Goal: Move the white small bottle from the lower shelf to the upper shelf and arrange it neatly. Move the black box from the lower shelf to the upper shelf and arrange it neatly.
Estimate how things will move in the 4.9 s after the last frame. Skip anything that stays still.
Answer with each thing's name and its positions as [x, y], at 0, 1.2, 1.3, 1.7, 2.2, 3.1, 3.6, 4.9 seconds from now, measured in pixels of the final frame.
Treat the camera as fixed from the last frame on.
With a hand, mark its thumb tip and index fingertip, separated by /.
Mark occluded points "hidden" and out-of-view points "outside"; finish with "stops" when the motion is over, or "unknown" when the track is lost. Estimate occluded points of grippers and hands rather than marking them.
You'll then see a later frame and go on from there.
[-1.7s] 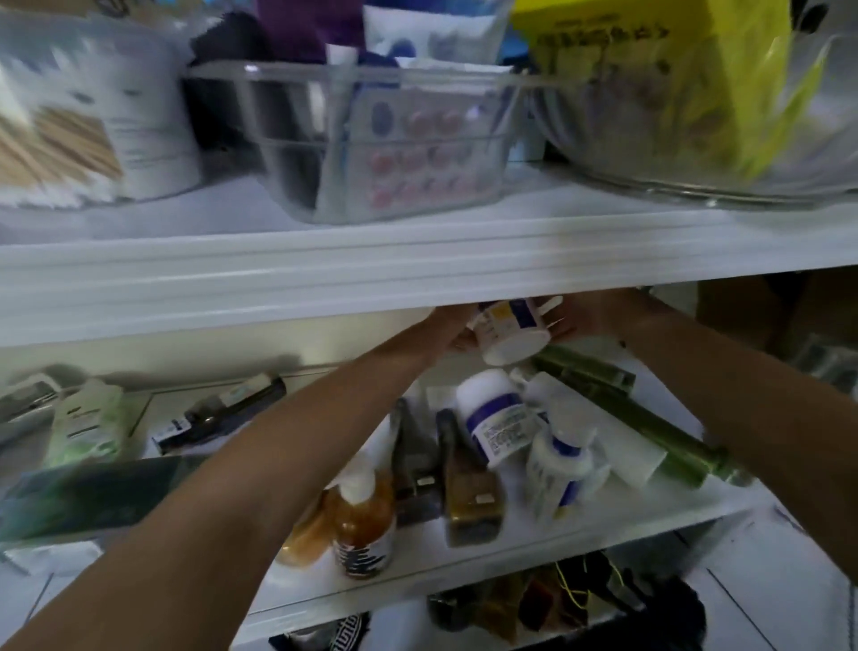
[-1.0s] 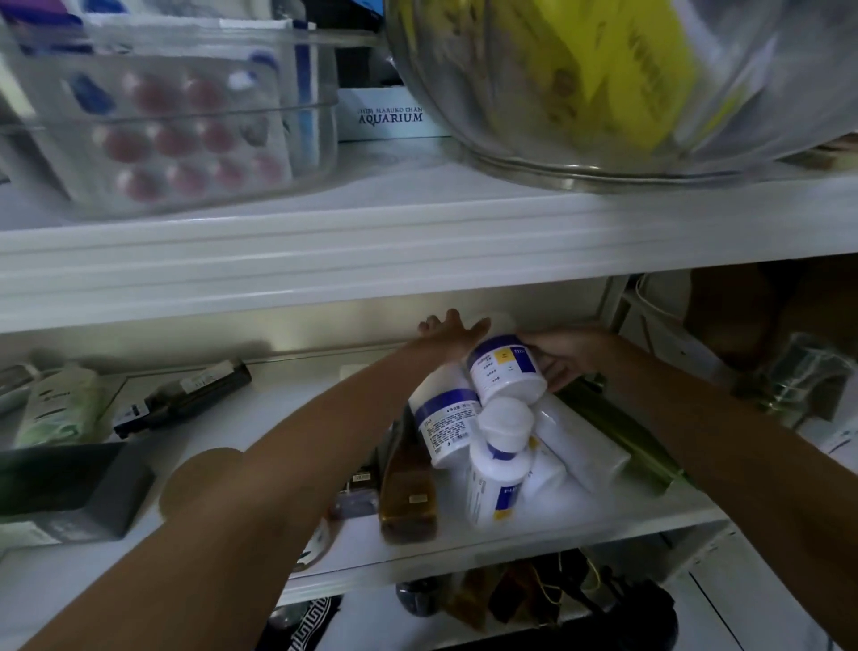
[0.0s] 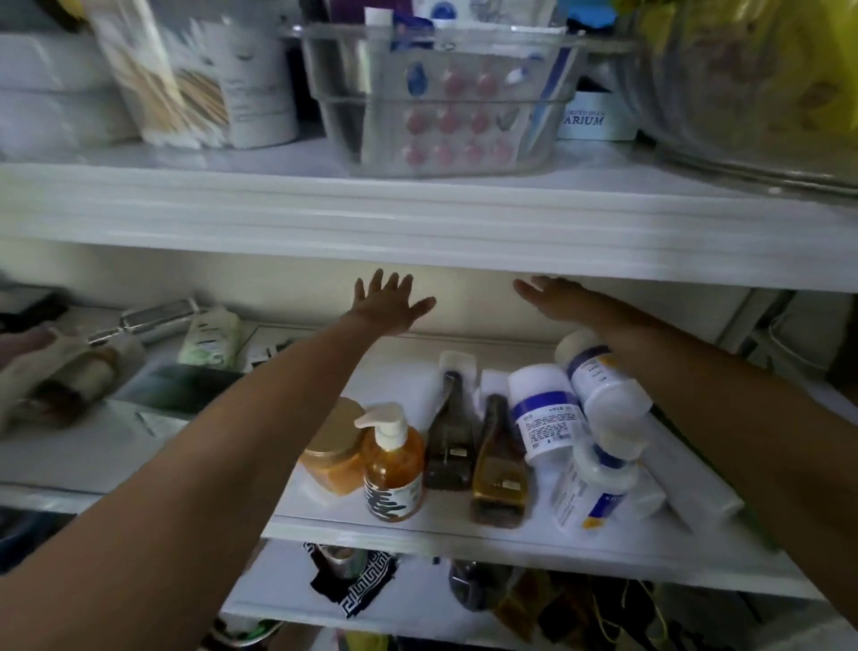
left hand: [430, 301]/[408, 275] [164, 335]/[148, 312] [152, 343]/[135, 321] [39, 362]/[20, 339] outside outside outside outside
right hand: [511, 282]/[534, 277] [241, 305]/[278, 293] [225, 303]/[262, 292] [130, 308]/[172, 305] outside/[53, 319] outside/[0, 328] outside outside

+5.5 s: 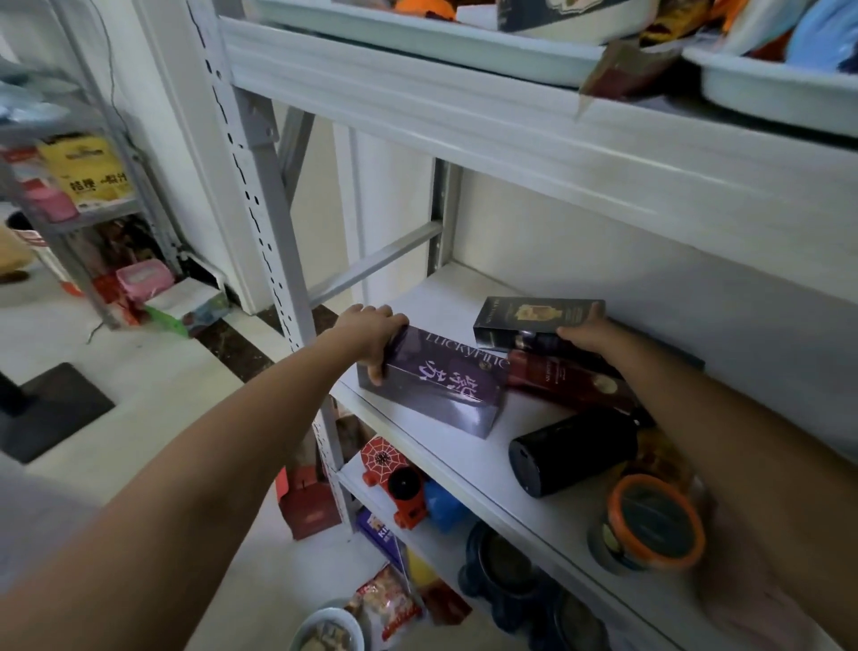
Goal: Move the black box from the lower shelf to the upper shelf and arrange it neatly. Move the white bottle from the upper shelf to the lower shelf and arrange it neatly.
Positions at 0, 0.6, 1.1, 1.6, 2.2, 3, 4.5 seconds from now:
purple box: [436, 377] [403, 338] [403, 329] [392, 326] stops
black box with gold emblem: [536, 322] [530, 329] [502, 353] [467, 377] [471, 359] [458, 353] [454, 359]
black box with gold emblem: [664, 352] [664, 352] [664, 352] [664, 352] [664, 352] [634, 351] [534, 368]
red bottle: [566, 383] [566, 383] [566, 383] [566, 383] [531, 448] [537, 438] [537, 438]
left hand: [382, 385]/[403, 322] [392, 374]/[347, 339] [397, 355]/[345, 321] [463, 380]/[476, 330] [480, 385]/[487, 349] [463, 376]/[468, 342] [462, 372]/[469, 340]
right hand: [557, 330]/[609, 302] [563, 334]/[574, 335] [551, 348]/[549, 344] [512, 366]/[537, 350] [480, 423]/[529, 415] [574, 352]/[594, 325] [503, 382]/[511, 371]

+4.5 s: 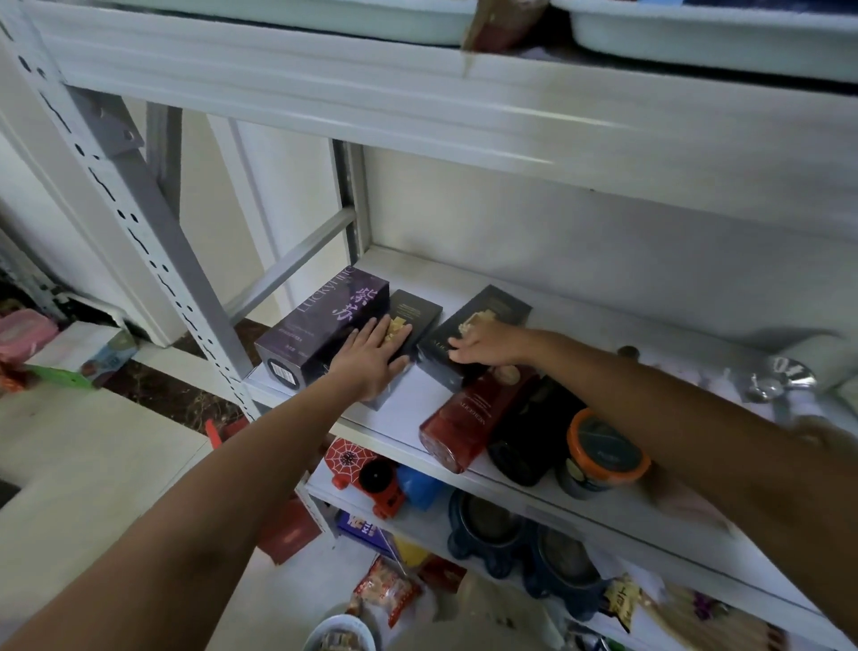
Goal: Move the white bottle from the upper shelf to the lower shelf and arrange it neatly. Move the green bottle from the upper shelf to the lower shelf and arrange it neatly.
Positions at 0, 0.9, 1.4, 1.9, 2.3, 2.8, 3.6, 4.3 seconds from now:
left hand: [408, 353]/[407, 321] [790, 366]/[774, 307] outside outside outside outside outside outside
right hand: [449, 354]/[454, 341] outside outside outside unknown

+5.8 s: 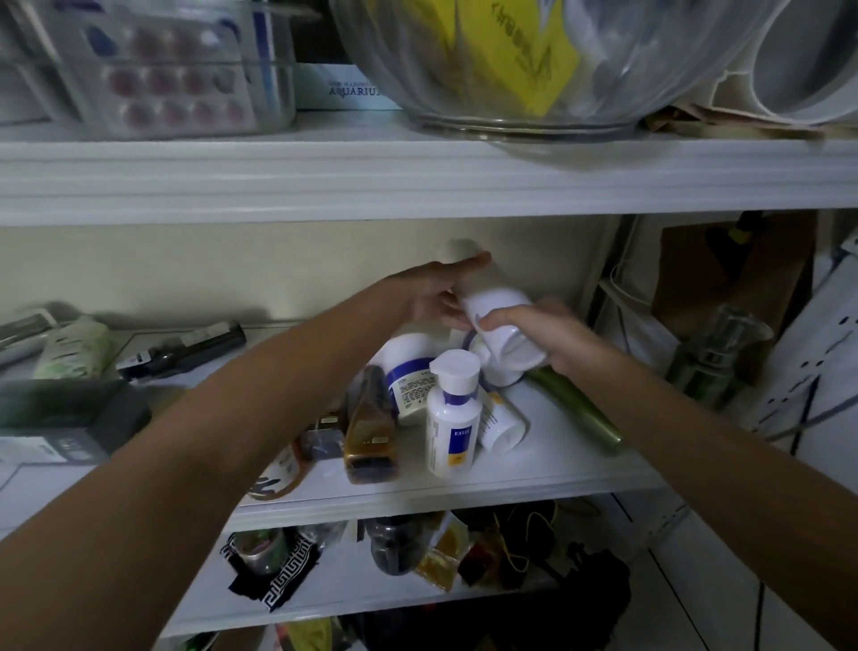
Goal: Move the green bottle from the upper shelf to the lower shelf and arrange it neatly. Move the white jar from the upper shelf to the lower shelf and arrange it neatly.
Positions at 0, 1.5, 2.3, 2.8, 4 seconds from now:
tall white pump bottle: [503, 329] [188, 381] [195, 403] stops
green pump bottle: [576, 407] [576, 407] [576, 407] [576, 407] [568, 373]
left hand: [493, 258]/[482, 292] [135, 359]/[156, 355] [215, 305]/[202, 271] [428, 277]/[412, 247] [527, 345]/[512, 350]
right hand: [477, 321]/[499, 322] [67, 403]/[132, 378] [237, 283]/[281, 265] [529, 292]/[544, 296] [567, 418]/[598, 394]

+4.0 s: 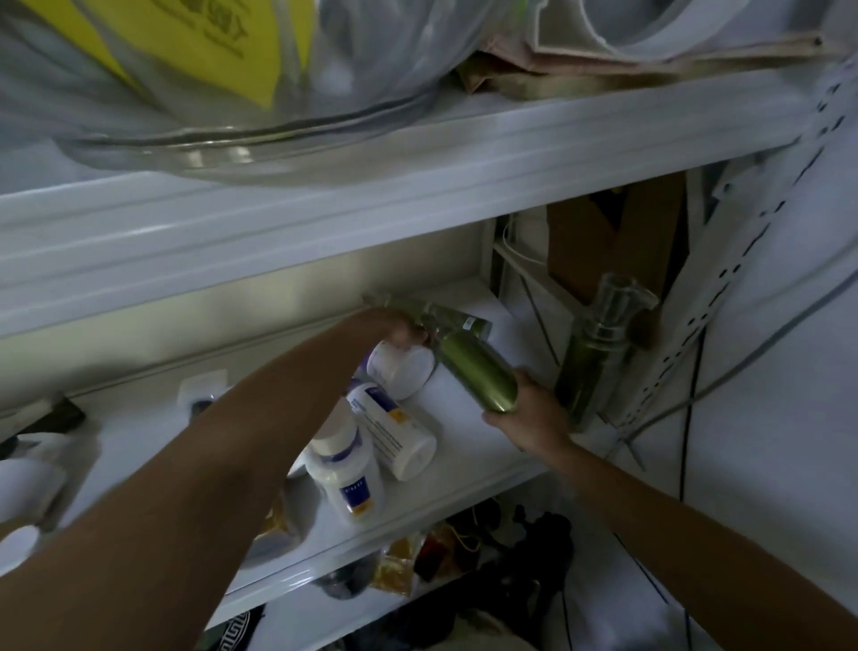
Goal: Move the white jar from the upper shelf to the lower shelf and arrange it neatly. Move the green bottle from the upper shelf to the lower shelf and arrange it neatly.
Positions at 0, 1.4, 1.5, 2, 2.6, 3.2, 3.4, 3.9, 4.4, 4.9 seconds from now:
green pump bottle: [472, 365] [485, 379] [485, 380] [508, 381] [502, 377] [534, 377] [537, 376] [533, 371] [538, 374] [542, 377]
left hand: [427, 339]/[414, 345] [463, 331]/[483, 286] [464, 338]/[485, 292] [518, 343]/[538, 297] [506, 401]/[508, 358] [539, 396]/[533, 344] [544, 396]/[531, 343] [548, 425]/[517, 386] [546, 425]/[520, 389] [549, 428]/[523, 391]
right hand: [479, 415]/[507, 377] [481, 454]/[501, 404] [479, 456]/[502, 406] [492, 445]/[513, 401] [502, 438]/[511, 415] [532, 439]/[550, 438] [535, 442]/[561, 440] [531, 441]/[548, 420] [538, 442]/[552, 429] [548, 449]/[556, 434]

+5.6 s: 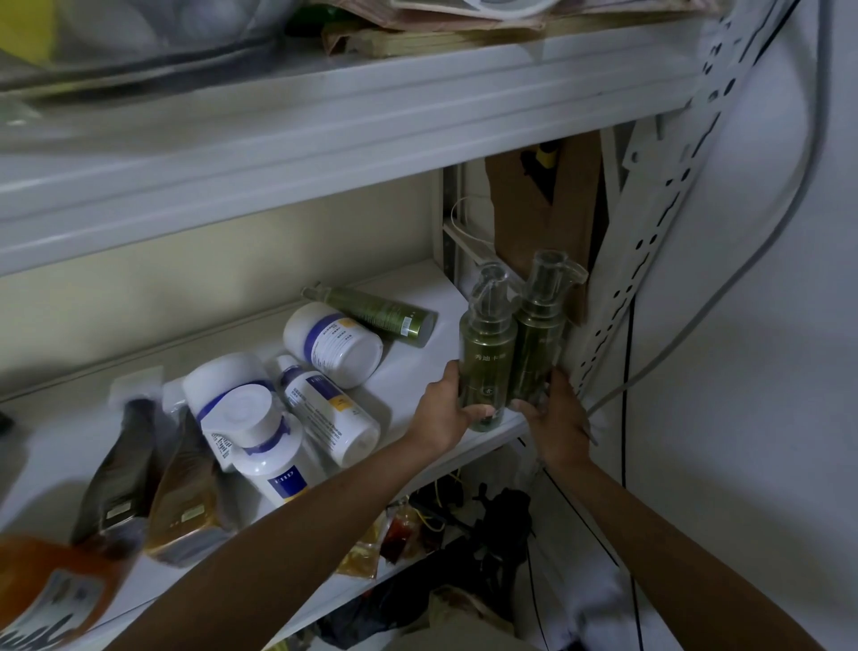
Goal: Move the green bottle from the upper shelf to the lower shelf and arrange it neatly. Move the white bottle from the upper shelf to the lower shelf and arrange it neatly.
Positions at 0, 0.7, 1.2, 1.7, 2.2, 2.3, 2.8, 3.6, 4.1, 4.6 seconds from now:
slim green pump bottle: [379, 314] [379, 314] [379, 314] [359, 312] [370, 308] [377, 308] [394, 318] [373, 327] [391, 355] [402, 375]
left hand: [490, 405]/[468, 371] [477, 413]/[461, 368] [346, 307]/[331, 307] [313, 319]/[299, 310] [312, 321]/[297, 309] [312, 320]/[298, 310] [332, 283]/[317, 290] [359, 273]/[362, 261] [385, 299]/[387, 293] [400, 321]/[391, 304]
right hand: [513, 401]/[536, 365] [520, 404]/[545, 383] [399, 375]/[389, 357] [398, 337]/[407, 309] [386, 350]/[417, 326] [380, 347]/[416, 337] [393, 351]/[401, 353] [404, 370]/[385, 377] [428, 391]/[396, 410] [442, 407]/[426, 427]

